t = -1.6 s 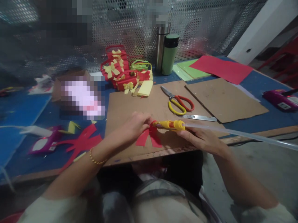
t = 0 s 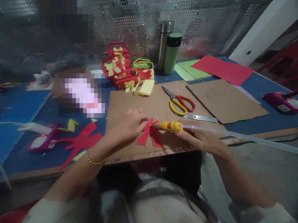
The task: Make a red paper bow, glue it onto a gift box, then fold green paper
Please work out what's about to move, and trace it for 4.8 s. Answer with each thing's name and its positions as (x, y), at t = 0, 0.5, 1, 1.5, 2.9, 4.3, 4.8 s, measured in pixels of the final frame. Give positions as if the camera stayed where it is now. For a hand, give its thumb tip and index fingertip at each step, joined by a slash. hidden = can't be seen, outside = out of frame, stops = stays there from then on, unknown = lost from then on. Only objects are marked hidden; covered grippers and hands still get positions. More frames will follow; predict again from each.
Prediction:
yellow hot glue gun: (172, 126) (172, 127) (171, 126) (169, 127) (171, 126) (167, 121) (170, 122)
left hand: (147, 121)/(148, 128) (148, 124)/(147, 129) (146, 122)/(144, 128) (145, 127)/(140, 132) stops
right hand: (175, 131)/(180, 137) (177, 132)/(179, 138) (176, 131)/(182, 137) (174, 132)/(181, 138) (175, 131)/(178, 136) (171, 126)/(169, 127) (174, 127)/(171, 130)

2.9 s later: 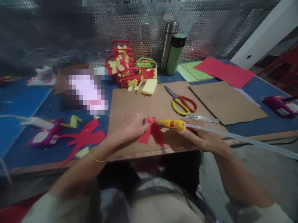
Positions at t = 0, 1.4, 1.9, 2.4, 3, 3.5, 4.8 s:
yellow hot glue gun: (175, 125) (171, 119) (174, 121) (184, 108) (202, 100) (198, 93) (211, 99)
right hand: (178, 129)/(181, 135) (175, 124)/(171, 126) (178, 125)/(174, 129) (188, 116)/(182, 120) (204, 108)/(201, 115) (203, 101)/(196, 94) (156, 111)/(159, 117)

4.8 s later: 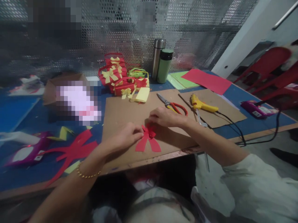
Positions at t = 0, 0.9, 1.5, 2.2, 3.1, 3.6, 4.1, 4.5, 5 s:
left hand: (142, 135)/(141, 142) (142, 135)/(138, 141) (143, 134)/(139, 141) (143, 135)/(139, 141) (142, 135)/(139, 141) (143, 134)/(139, 140) (143, 134)/(139, 140) (143, 134)/(138, 139) (138, 128)/(138, 133)
right hand: (150, 119)/(154, 124) (149, 124)/(147, 129) (151, 129)/(149, 133) (155, 130)/(147, 136) (154, 131)/(147, 138) (153, 130)/(147, 139) (154, 127)/(147, 134) (151, 129)/(148, 136) (150, 131)/(148, 136)

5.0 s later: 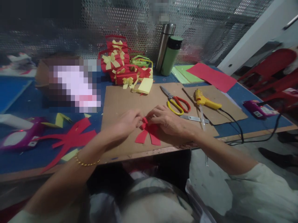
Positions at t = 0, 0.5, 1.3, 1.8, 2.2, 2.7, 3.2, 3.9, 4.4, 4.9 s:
red paper bow: (148, 130) (148, 130) (148, 130) (147, 130) (145, 132) (149, 120) (148, 120) (146, 112) (143, 110) (138, 108)
left hand: (139, 119)/(139, 124) (140, 119)/(139, 123) (139, 117)/(139, 120) (138, 118)/(141, 120) (140, 117)/(142, 119) (144, 110)/(144, 117) (148, 117)/(147, 115) (146, 111)/(144, 110) (142, 109)/(139, 108) unknown
right hand: (151, 123)/(149, 128) (152, 122)/(149, 128) (151, 116)/(150, 119) (149, 124)/(150, 123) (149, 126)/(149, 126) (151, 118)/(157, 116) (150, 116)/(150, 114) (157, 94)/(157, 98) (153, 102)/(153, 108) (175, 82)/(170, 88)

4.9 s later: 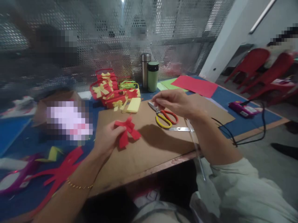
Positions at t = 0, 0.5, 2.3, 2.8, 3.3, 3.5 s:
red paper bow: (127, 130) (123, 129) hidden hidden hidden (118, 126)
scissors with red and yellow handles: (162, 115) (160, 114) (146, 135) (150, 134) stops
right hand: (155, 104)/(152, 108) (162, 117)/(161, 110) (147, 145)/(145, 137) (151, 144)/(147, 136) stops

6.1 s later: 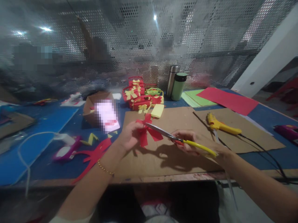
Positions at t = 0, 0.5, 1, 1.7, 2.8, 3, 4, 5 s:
red paper bow: (146, 127) (146, 127) (153, 134) (151, 135) stops
scissors with red and yellow handles: (178, 139) (180, 143) (179, 127) (184, 125) (186, 124) (185, 124) (199, 138) (199, 138)
pale yellow paper gift box with handles: (157, 111) (157, 111) (157, 111) (157, 111) (161, 107) (162, 103) (155, 114) (165, 114)
left hand: (144, 127)/(139, 124) (144, 126)/(139, 124) (154, 133)/(153, 132) (142, 125)/(144, 126) (162, 114)/(158, 107) (162, 109)/(159, 102) (159, 124)/(156, 110) (153, 112)/(153, 108)
right hand: (178, 149)/(172, 142) (181, 153)/(173, 145) (178, 129)/(178, 126) (184, 128)/(184, 123) (184, 126)/(184, 123) (184, 126)/(185, 125) (171, 121)/(171, 127) (171, 123)/(171, 124)

